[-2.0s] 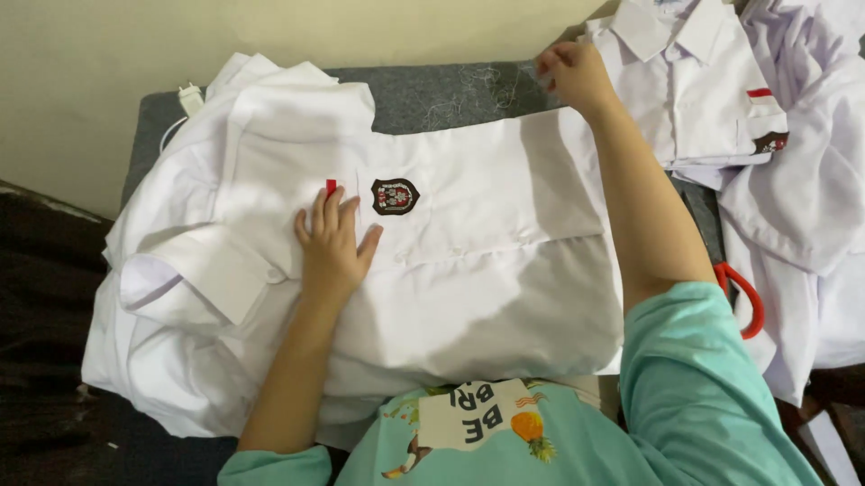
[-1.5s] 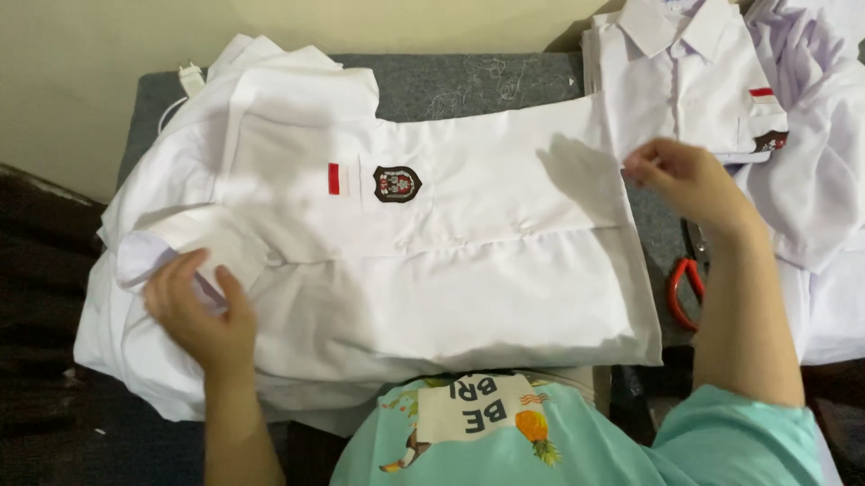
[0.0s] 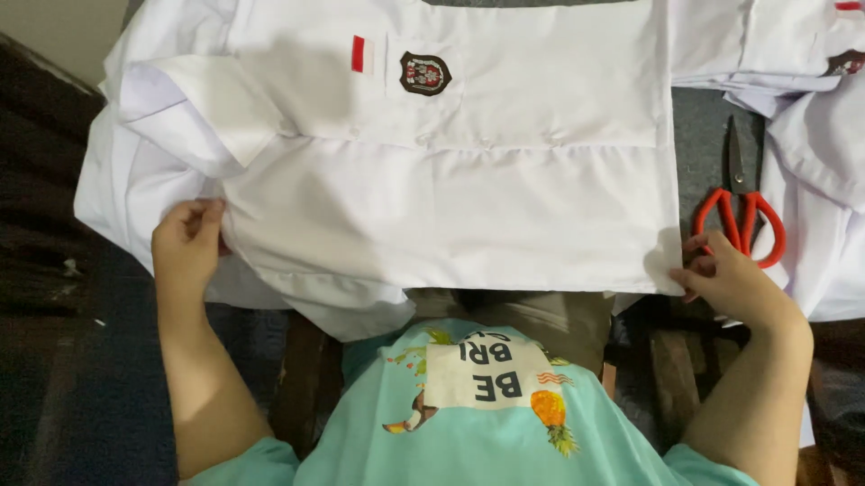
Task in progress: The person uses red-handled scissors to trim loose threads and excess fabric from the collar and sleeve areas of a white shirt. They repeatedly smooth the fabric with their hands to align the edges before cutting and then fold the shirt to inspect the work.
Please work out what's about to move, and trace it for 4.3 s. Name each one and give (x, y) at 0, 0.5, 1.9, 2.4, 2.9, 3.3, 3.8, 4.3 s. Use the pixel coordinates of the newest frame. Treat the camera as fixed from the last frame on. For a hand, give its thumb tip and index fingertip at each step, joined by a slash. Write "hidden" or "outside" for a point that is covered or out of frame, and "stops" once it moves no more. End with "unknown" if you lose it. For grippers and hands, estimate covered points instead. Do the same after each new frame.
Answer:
white short-sleeved shirt with badge: (426, 146) (424, 148) (421, 162) (424, 166) (418, 154) (423, 160) stops
left hand: (219, 203)/(222, 217) (242, 216)/(231, 220) (283, 274)/(281, 271) (174, 232)/(172, 232) (280, 217)/(222, 205) (276, 240)/(229, 233) (277, 242)/(239, 239) (283, 262)/(257, 268)
right hand: (673, 271)/(685, 259) (668, 263)/(683, 260) outside outside outside outside outside outside

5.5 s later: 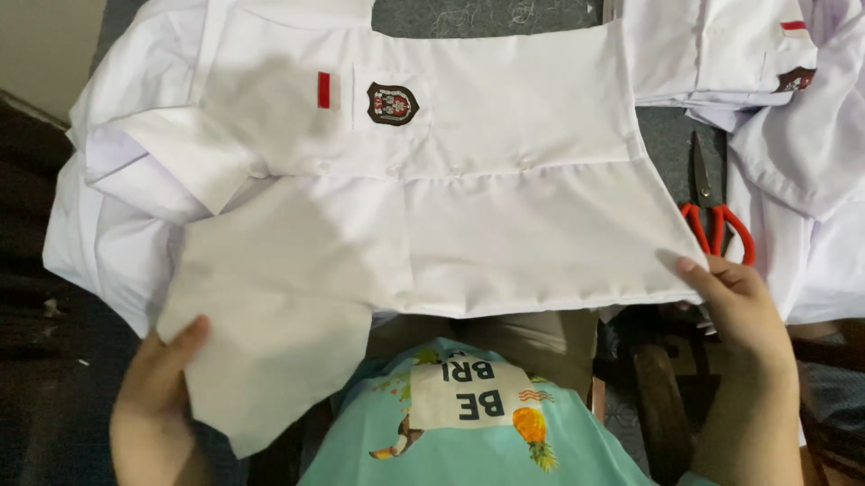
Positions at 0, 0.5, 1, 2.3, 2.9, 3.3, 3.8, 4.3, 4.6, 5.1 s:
white short-sleeved shirt with badge: (399, 182) (417, 148) (431, 121) (446, 150) (441, 154) (450, 157) stops

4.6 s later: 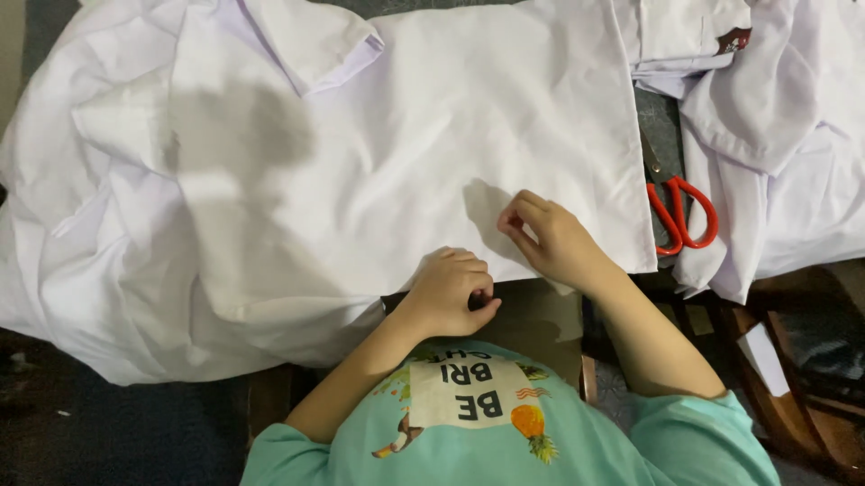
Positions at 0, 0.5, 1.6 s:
left hand: (498, 300)/(483, 298) (322, 232)/(328, 227) (307, 240)/(322, 234)
right hand: (500, 227)/(504, 227) (461, 216)/(465, 215) (378, 234)/(378, 239)

